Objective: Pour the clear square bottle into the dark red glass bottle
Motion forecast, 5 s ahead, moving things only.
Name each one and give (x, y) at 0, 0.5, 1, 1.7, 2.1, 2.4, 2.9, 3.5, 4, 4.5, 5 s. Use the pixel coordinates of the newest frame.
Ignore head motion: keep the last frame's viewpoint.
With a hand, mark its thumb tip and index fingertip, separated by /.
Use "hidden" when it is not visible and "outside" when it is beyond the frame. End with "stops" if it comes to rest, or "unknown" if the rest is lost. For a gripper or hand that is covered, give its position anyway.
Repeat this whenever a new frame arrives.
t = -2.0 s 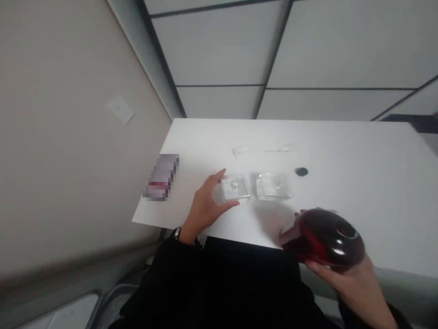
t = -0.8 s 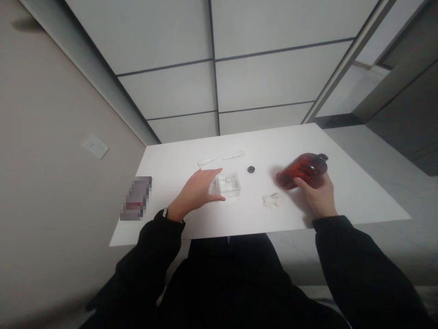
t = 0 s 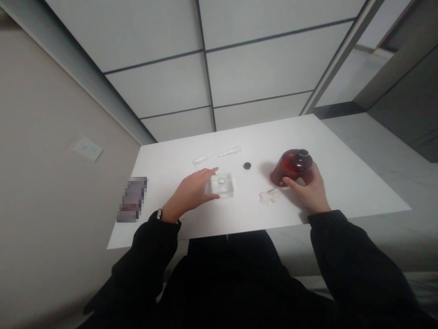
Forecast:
dark red glass bottle: (292, 168) (244, 147) (229, 152) (229, 152) (229, 152) (227, 152) (234, 161) (242, 173) stops
clear square bottle: (207, 186) (204, 190) (198, 192) stops
white pump dispenser head: (201, 160) (201, 160) (201, 160) (201, 160) (201, 160) (203, 159) (183, 150) (231, 146) (194, 155) (188, 185) (194, 186)
left hand: (216, 196)/(217, 171) (214, 203)/(214, 174) (186, 181)/(185, 168) (178, 173)/(183, 166) (199, 161)/(198, 152) (202, 161)/(199, 157) (191, 153)/(189, 148) (235, 152)/(239, 142) (201, 160)/(204, 143) (193, 189)/(198, 173) (195, 207)/(189, 174)
right hand: (281, 178)/(294, 159) (239, 161)/(244, 137) (236, 164)/(234, 140) (254, 168)/(247, 156) (250, 163)/(242, 148) (230, 160)/(229, 132) (233, 167)/(232, 145) (241, 181)/(240, 157) (241, 181)/(240, 157) (244, 189)/(243, 155) (235, 154)/(234, 145)

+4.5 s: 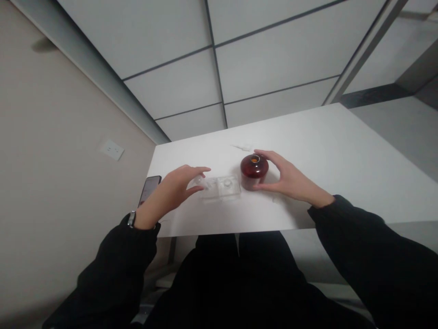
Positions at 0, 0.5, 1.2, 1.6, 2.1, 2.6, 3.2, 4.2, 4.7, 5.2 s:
black bottle cap: hidden hidden hidden hidden hidden (269, 145) (252, 159) (261, 160) (258, 156) (267, 161)
white pump dispenser head: (244, 147) (244, 145) (234, 166) (227, 180) stops
left hand: (203, 186)/(208, 171) (206, 204)/(199, 171) (208, 199)/(204, 178) (208, 199)/(203, 178) (208, 199)/(199, 173) (208, 204)/(199, 172) (213, 206)/(203, 174) (214, 211)/(203, 176) stops
right hand: (255, 187)/(254, 152) (247, 150)/(245, 141) (228, 173)/(228, 172) (221, 185)/(218, 180) (259, 166)/(251, 157) (265, 151)/(270, 144) (251, 168)/(251, 159) (261, 169)/(253, 165) (265, 157)/(255, 160) (272, 163)/(262, 170)

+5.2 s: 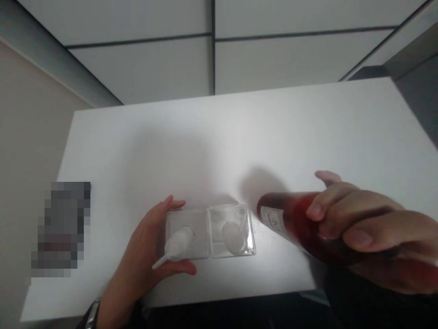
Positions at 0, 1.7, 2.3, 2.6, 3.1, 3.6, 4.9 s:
dark red glass bottle: (305, 222) (305, 222) (305, 222) (305, 222) (305, 222) (275, 207) (285, 224)
clear square bottle: (188, 234) (187, 230) (188, 234) (187, 233) (184, 236) (187, 222) (190, 227)
black bottle cap: (383, 249) hidden (366, 250) (352, 245) (320, 232) stops
crumpled white tissue: (307, 238) (307, 238) (307, 238) (307, 238) (307, 238) (307, 238) (330, 229)
left hand: (194, 262)/(170, 197) (193, 255)/(171, 196) (191, 264)/(184, 208) (190, 254)/(184, 216) (193, 251)/(172, 194) (203, 227)/(169, 189) (182, 250)/(170, 199)

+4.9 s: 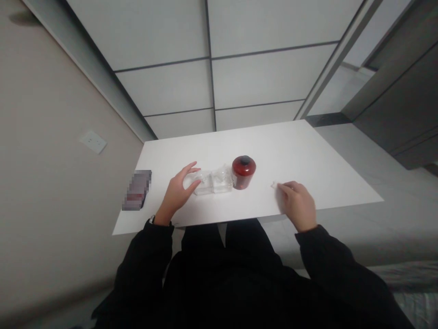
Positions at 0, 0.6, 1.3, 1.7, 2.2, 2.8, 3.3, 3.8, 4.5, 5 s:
dark red glass bottle: (243, 172) (243, 172) (243, 172) (243, 172) (243, 172) (243, 172) (243, 172) (243, 172) (252, 166) (248, 185)
black bottle cap: (245, 160) (245, 160) (245, 160) (245, 160) (245, 160) (245, 160) (245, 160) (245, 160) (259, 151) (249, 172)
white pump dispenser head: (199, 176) (193, 168) (193, 151) (201, 155) stops
white pump dispenser head: (221, 175) (221, 175) (221, 175) (221, 175) (221, 173) (240, 136) (237, 146) (233, 148) stops
crumpled white tissue: (276, 186) (217, 205) (276, 187) (283, 189) stops
left hand: (200, 180)/(196, 163) (200, 172)/(198, 156) (192, 148)/(190, 147) (201, 157)/(200, 153) (202, 154)/(201, 146) (198, 151)/(199, 145) (197, 152)/(197, 145) (192, 148)/(194, 144) (218, 190)/(221, 166) (233, 186)/(234, 162)
right hand: (280, 191)/(270, 186) (215, 217)/(211, 203) (280, 197)/(277, 187) (272, 185)/(268, 175) (225, 178)/(221, 176) (234, 141)/(239, 136) (235, 148)/(236, 145) (243, 142)/(241, 141) (245, 175)/(251, 155) (242, 198)/(245, 171)

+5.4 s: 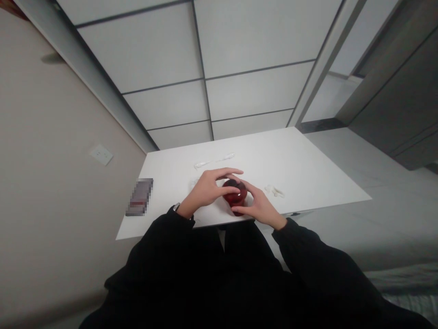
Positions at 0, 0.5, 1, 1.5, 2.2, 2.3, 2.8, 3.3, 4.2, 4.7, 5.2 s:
dark red glass bottle: (235, 196) (237, 187) (238, 170) (234, 165) (227, 157) (222, 157) (215, 161) stops
clear square bottle: (198, 186) (198, 186) (198, 186) (198, 186) (198, 186) (199, 188) (187, 168) (192, 143) (183, 144) (187, 142) (193, 140)
black bottle cap: (233, 184) (234, 178) (194, 156) (206, 169) stops
left hand: (240, 188)/(243, 175) (236, 181)/(242, 175) (199, 159)/(198, 155) (207, 171)/(209, 168) (200, 197)/(195, 172) (202, 198)/(195, 177) (191, 177)/(180, 161) (198, 151)/(187, 133) (190, 151)/(173, 134) (192, 151)/(178, 131) (198, 150)/(193, 129)
right hand: (230, 209)/(231, 181) (231, 199)/(237, 173) (232, 179)/(243, 163) (228, 176)/(238, 161) (225, 168)/(229, 151) (221, 168)/(225, 151) (215, 172)/(215, 155) (214, 172)/(216, 155) (201, 153)/(207, 153) (274, 132)/(278, 122) (228, 145)/(228, 149)

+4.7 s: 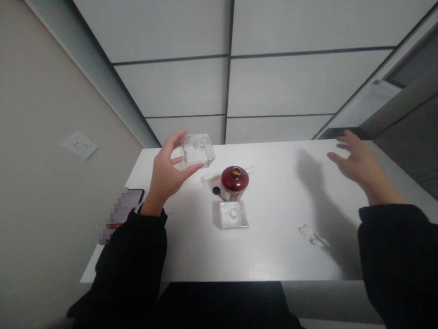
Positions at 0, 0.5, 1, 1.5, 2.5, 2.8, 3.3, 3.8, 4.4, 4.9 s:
clear square bottle: (198, 151) (208, 149) (208, 148) (214, 150) (219, 152) (219, 152) (221, 153) stops
left hand: (204, 165)/(186, 131) (212, 165)/(207, 131) (213, 164)/(211, 133) (216, 164)/(218, 135) (222, 163)/(226, 141) (224, 162)/(226, 143) (223, 161)/(229, 143) (221, 161)/(230, 144) (213, 158)/(231, 144) (214, 156)/(231, 144)
right hand: (322, 147)/(328, 133) (259, 163)/(254, 166) (252, 173)/(246, 169) (233, 201)/(234, 166) (230, 198)/(231, 169) stops

